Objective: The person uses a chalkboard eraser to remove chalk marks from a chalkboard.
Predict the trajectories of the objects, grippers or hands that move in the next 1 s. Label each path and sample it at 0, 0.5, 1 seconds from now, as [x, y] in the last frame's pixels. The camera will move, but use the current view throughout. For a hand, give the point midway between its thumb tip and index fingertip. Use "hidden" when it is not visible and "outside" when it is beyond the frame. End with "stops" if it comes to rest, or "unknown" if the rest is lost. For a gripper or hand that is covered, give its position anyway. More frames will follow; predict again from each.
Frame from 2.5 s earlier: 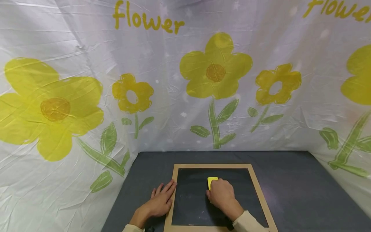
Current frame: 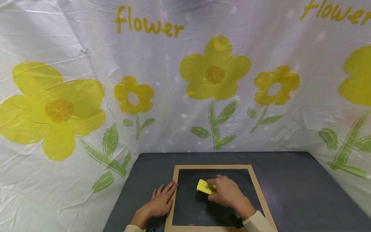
yellow chalkboard eraser: [207, 188] [244, 172] [273, 184]
right hand: [204, 189] [239, 171] [268, 185]

